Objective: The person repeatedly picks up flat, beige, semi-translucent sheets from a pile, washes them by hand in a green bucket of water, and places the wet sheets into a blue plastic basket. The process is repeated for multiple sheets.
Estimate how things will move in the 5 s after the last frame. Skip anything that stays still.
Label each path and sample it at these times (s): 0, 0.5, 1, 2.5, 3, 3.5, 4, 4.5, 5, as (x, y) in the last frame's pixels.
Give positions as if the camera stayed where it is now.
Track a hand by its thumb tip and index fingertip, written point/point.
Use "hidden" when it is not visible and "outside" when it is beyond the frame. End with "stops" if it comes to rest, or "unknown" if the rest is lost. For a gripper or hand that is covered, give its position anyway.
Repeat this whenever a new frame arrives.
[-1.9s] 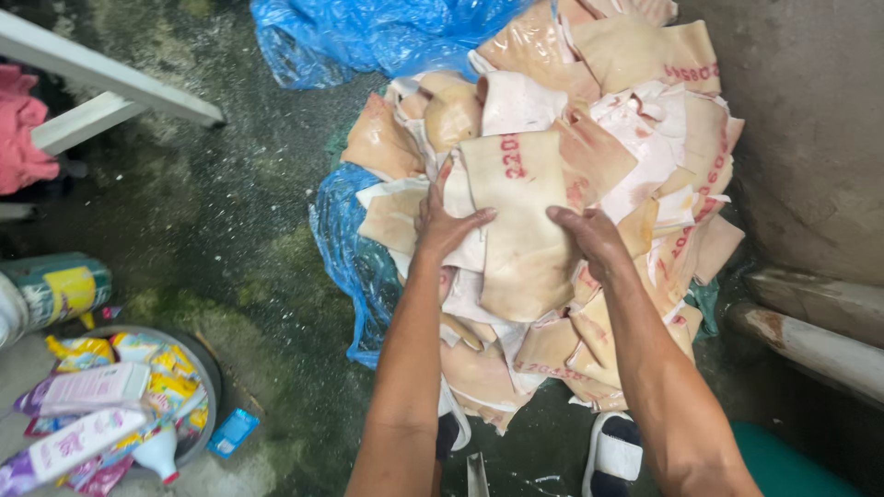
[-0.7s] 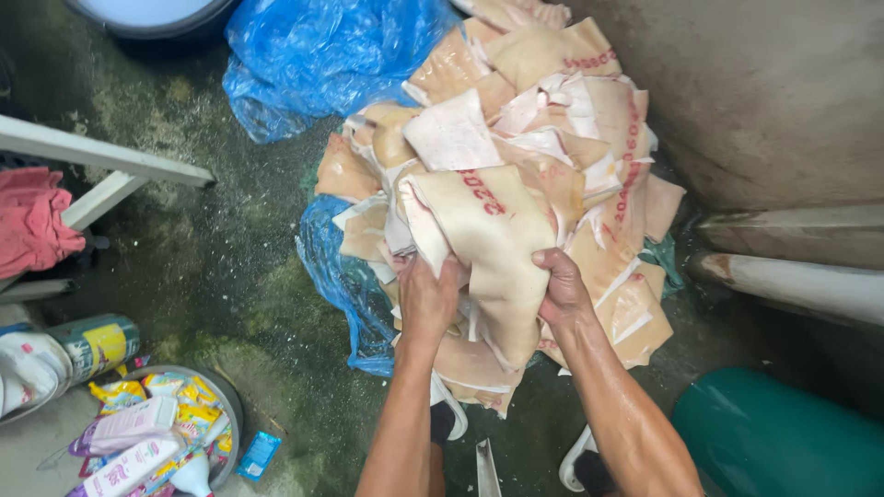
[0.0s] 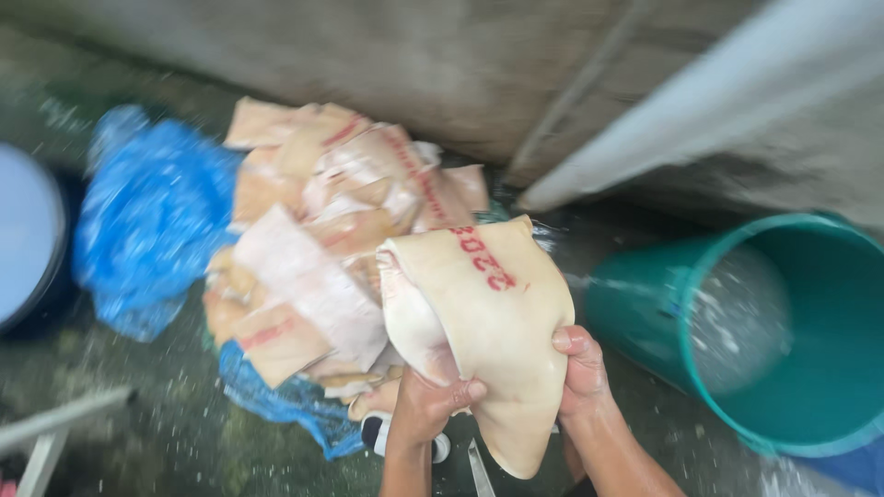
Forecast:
folded cream skin sheets stamped 220: (483, 324) (711, 346) (708, 335) (711, 322) stops
long white skin strip bunched with beige sheets: (304, 287) (304, 287) (304, 287) (304, 287) (304, 287) (358, 284) (353, 285) (341, 310) (362, 320)
left hand: (483, 388)/(470, 324) outside/(880, 365) (811, 325)/(800, 320) (580, 289)/(547, 249) (389, 291)/(362, 287) (302, 313)/(279, 351) (318, 328)/(300, 336) (318, 348)/(315, 338) (330, 355)/(313, 334)
right hand: (558, 340)/(511, 305) outside (876, 371)/(842, 344) (590, 276)/(597, 249) (414, 288)/(428, 268) (359, 284)/(378, 262) (359, 300)/(360, 278) (355, 327)/(348, 311) (383, 330)/(366, 295)

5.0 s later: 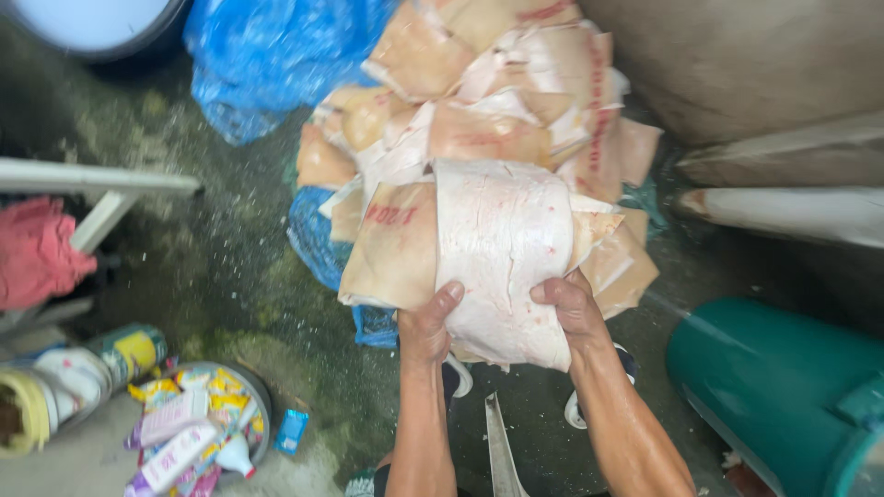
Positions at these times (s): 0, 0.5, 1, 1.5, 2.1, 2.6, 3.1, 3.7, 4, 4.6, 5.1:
long white skin strip bunched with beige sheets: (490, 255) (724, 404) outside outside outside (868, 495) (825, 481) stops
stack of yellowish rectangular skin sheets: (612, 255) (612, 255) (612, 255) (612, 255) (612, 255) (612, 255) (612, 255) (612, 255) (612, 255) (548, 248) (545, 259)
left hand: (457, 289)/(436, 248) (732, 482)/(710, 405) outside outside outside/(869, 492) outside outside (564, 273)/(538, 250) (544, 262)/(514, 235) (536, 255)/(517, 232) (532, 278)/(525, 251)
right hand: (541, 295)/(523, 233) outside/(829, 448) outside outside outside outside outside (577, 290)/(594, 289) (564, 275)/(593, 279) (570, 279)/(583, 274) (561, 297)/(561, 284)

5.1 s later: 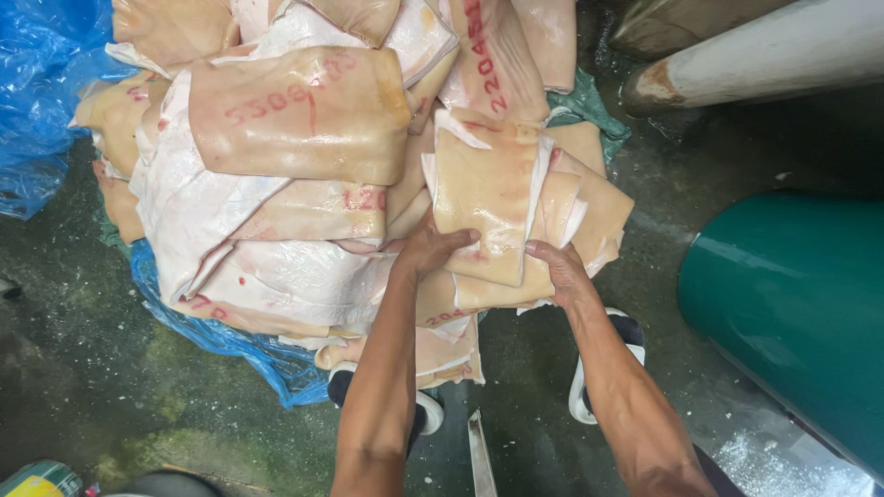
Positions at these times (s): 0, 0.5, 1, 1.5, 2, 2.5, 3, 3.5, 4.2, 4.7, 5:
stack of yellowish rectangular skin sheets: (495, 200) (572, 260) outside outside outside outside outside stops
folded pink-beige skin sheets: hidden hidden (536, 230) (536, 230) (536, 230) (536, 230) (536, 230) (536, 230) (550, 236) (549, 247) (556, 241)
left hand: (477, 236)/(461, 198) (594, 342)/(560, 244) unknown
right hand: (529, 248)/(526, 227) (674, 356)/(653, 283) outside outside outside outside outside (711, 342)/(733, 296) (571, 254)/(592, 260) (588, 260)/(578, 250) (581, 257)/(573, 247)

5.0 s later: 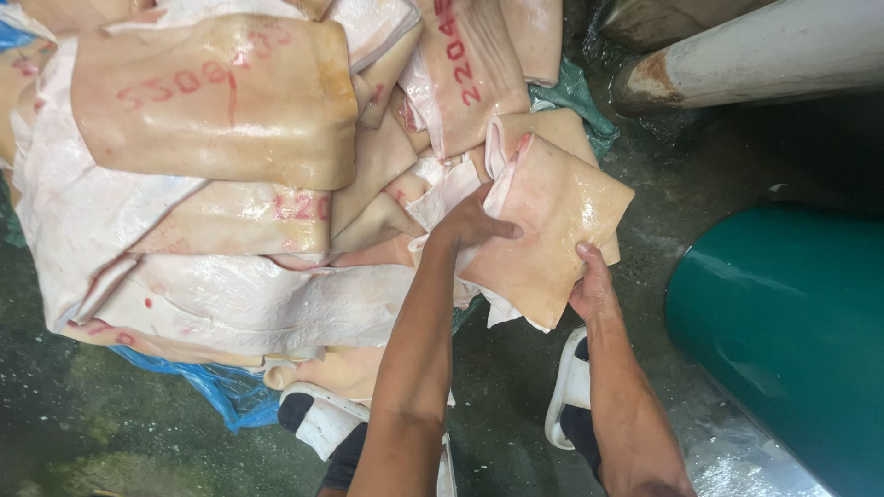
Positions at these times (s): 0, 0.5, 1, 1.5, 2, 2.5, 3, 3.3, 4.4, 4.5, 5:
folded pink-beige skin sheets: (550, 228) (535, 250) outside outside outside outside outside stops
tan skin sheet stamped 2208 bunched with white sheets: (214, 101) (214, 101) (214, 101) (214, 101) (214, 101) (214, 101) (214, 101) (214, 101) (287, 64) (296, 60) (352, 78)
left hand: (519, 236)/(496, 180) (470, 312)/(444, 196) unknown
right hand: (579, 244)/(569, 234) (593, 287)/(571, 245) unknown

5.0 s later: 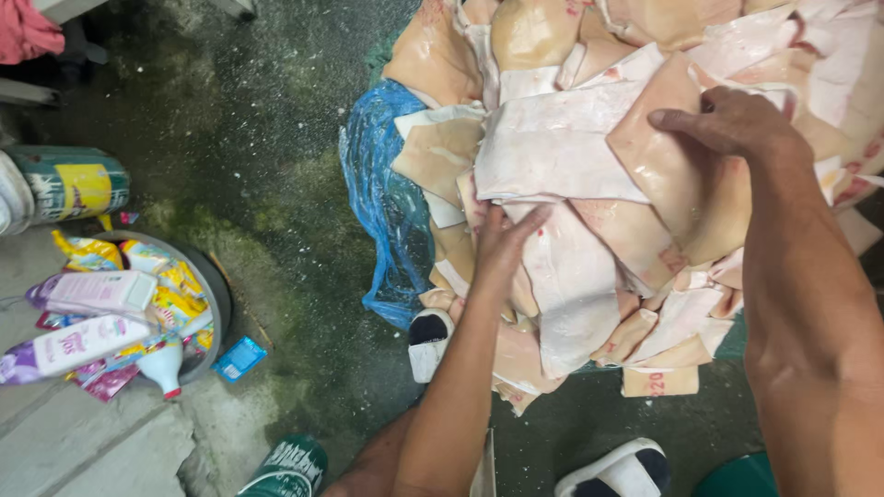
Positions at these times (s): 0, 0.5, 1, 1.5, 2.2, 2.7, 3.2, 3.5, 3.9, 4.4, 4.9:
tan skin sheet stamped 2208 bunched with white sheets: (684, 159) (572, 213) (571, 220) (548, 237) (611, 278) outside outside outside outside outside outside
left hand: (548, 209)/(524, 185) (549, 216)/(480, 197) (541, 252)/(503, 200) (537, 227)/(492, 202) (677, 289)/(644, 230) outside unknown
right hand: (652, 125)/(707, 108) (623, 120)/(648, 91) (626, 90)/(656, 91) (606, 229)/(617, 196) (720, 299)/(709, 245) outside outside outside outside outside outside

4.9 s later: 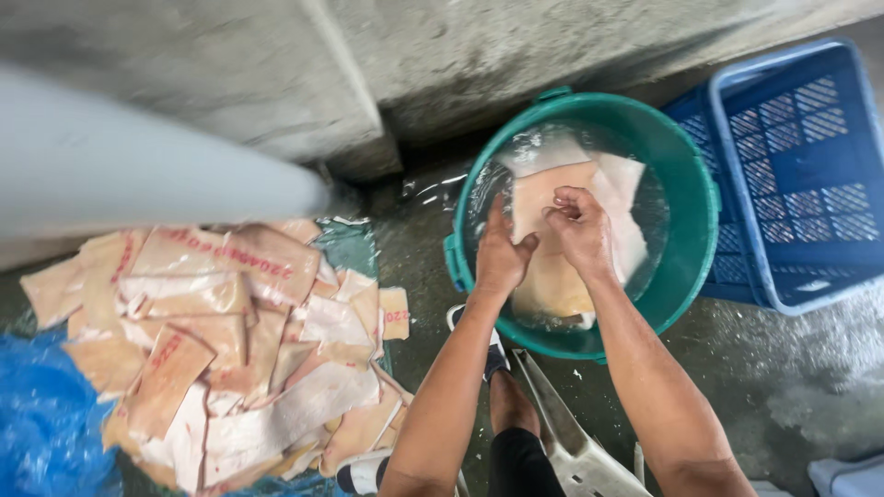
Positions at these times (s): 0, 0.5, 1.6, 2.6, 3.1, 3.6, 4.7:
peach stamped skin sheet bunched with white sheet: (167, 380) (167, 380) (139, 357) (201, 439) (218, 429) (215, 420) (610, 299)
left hand: (537, 238)/(494, 197) (297, 316)/(252, 305) (150, 459)/(145, 484) (172, 493)/outside (185, 496)/outside outside (578, 330)/(561, 285)
right hand: (547, 212)/(557, 193) (284, 306)/(283, 282) (178, 405)/(110, 401) outside (186, 458)/(165, 430) (164, 470)/(144, 420) (667, 344)/(713, 287)

